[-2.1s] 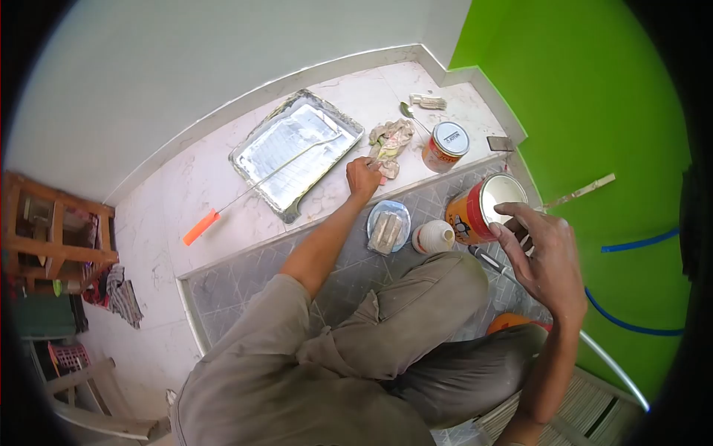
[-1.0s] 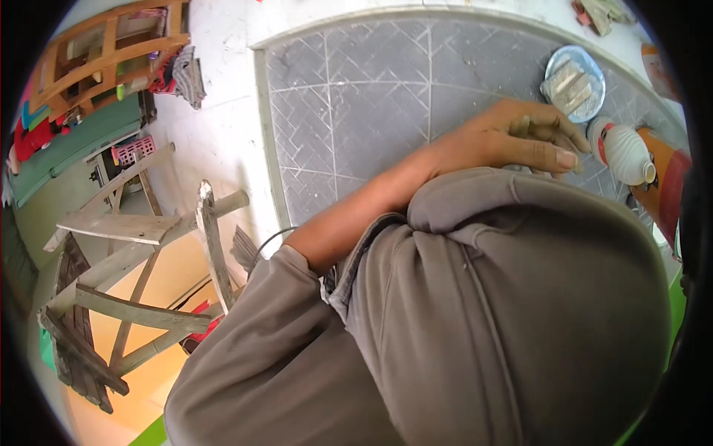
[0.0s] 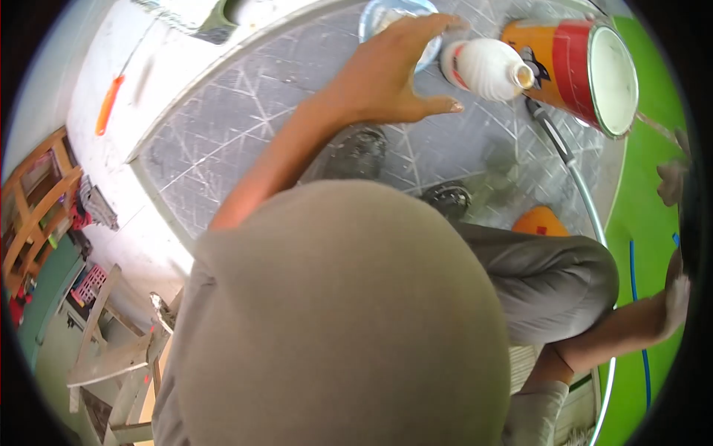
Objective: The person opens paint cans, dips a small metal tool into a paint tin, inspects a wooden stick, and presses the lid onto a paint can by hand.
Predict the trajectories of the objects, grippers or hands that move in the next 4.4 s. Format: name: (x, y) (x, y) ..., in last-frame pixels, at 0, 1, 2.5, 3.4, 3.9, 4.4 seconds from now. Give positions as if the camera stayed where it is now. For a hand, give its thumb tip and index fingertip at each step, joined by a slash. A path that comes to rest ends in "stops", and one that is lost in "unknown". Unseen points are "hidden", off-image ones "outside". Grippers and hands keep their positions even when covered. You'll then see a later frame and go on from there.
wooden stirring stick: (427, 123) (525, 85) (653, 100) hidden hidden hidden
left hand: (453, 104)/(460, 24) (488, 107)/(505, 37) unknown

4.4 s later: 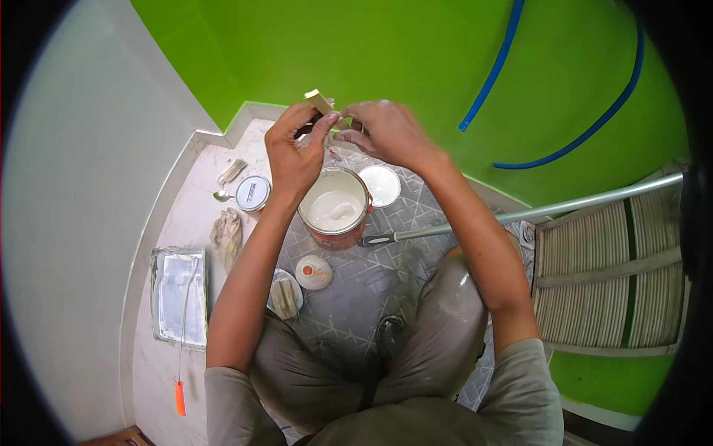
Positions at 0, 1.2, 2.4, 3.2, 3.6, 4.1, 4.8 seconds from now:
wooden stirring stick: (329, 120) (295, 144) (167, 153) (186, 172) (211, 164) (306, 189) (384, 262)
large round Jotun paint can lid: (379, 185) (379, 185) (343, 172) (330, 196) stops
left hand: (331, 115)/(328, 106) (253, 139)/(248, 130) (84, 216)/(89, 199) (118, 197)/(122, 186) (149, 184)/(151, 172) (280, 247)/(280, 229) (180, 288)/(245, 211)
right hand: (342, 129)/(354, 115) (394, 194)/(390, 195) (343, 176)/(345, 172) (331, 240)/(337, 234) (338, 141)/(344, 139) (297, 174)/(308, 202) (363, 238)/(363, 239)

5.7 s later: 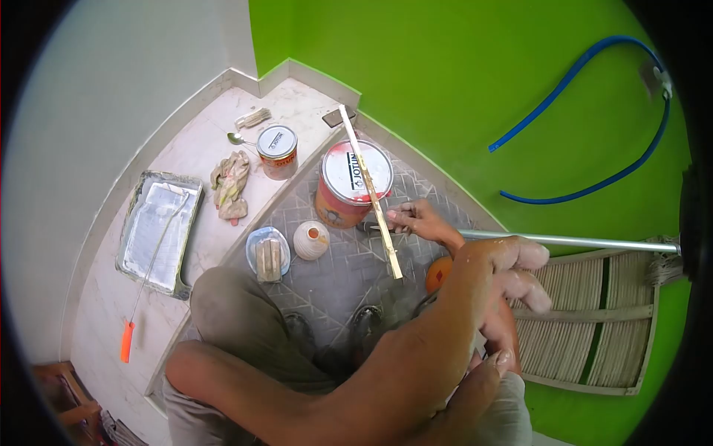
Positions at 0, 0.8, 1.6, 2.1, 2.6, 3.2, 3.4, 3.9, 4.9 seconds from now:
white ribbed plastic bottle: (311, 240) (311, 240) (315, 245) (391, 287) (405, 277) stops
red and orange Jotun can with spout: (440, 274) (440, 274) (472, 284) (530, 315) (540, 311) (549, 366) (527, 367) (492, 384) (453, 392)
left hand: (520, 354)/(524, 273) (293, 264)/(289, 212) (320, 263)/(306, 228) (387, 305)/(398, 272) (393, 295)/(396, 260) (471, 332)/(471, 301) (443, 331)/(435, 304) (434, 344)/(430, 303) (441, 350)/(422, 308)
right hand: (391, 214)/(388, 218) (486, 290)/(489, 282) (485, 284)/(490, 277) (483, 284)/(491, 284) (486, 280)/(491, 285) (490, 299)/(493, 303) (496, 306)/(497, 306) (476, 308)/(477, 311) (453, 298)/(464, 294)

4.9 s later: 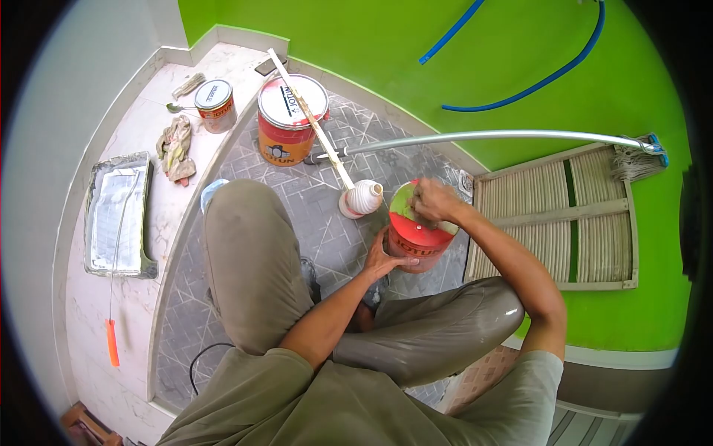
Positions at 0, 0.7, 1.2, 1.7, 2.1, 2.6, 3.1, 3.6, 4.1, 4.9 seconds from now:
left hand: (415, 262)/(386, 226) (416, 263)/(388, 227) (415, 263)/(389, 226) (416, 265)/(393, 228) (416, 267)/(395, 231) (418, 268)/(398, 231) (418, 269)/(398, 232) (419, 270)/(400, 235) (419, 270)/(403, 236) (420, 272)/(406, 238)

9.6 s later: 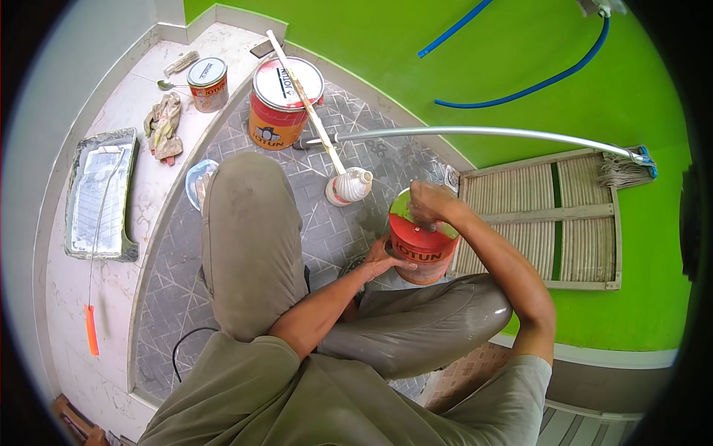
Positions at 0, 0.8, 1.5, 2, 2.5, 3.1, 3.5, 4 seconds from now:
right hand: (415, 207)/(421, 202) (422, 216)/(423, 202) (425, 217)/(424, 204) (426, 219)/(422, 200) (422, 217)/(422, 200) (413, 207)/(423, 204) stops

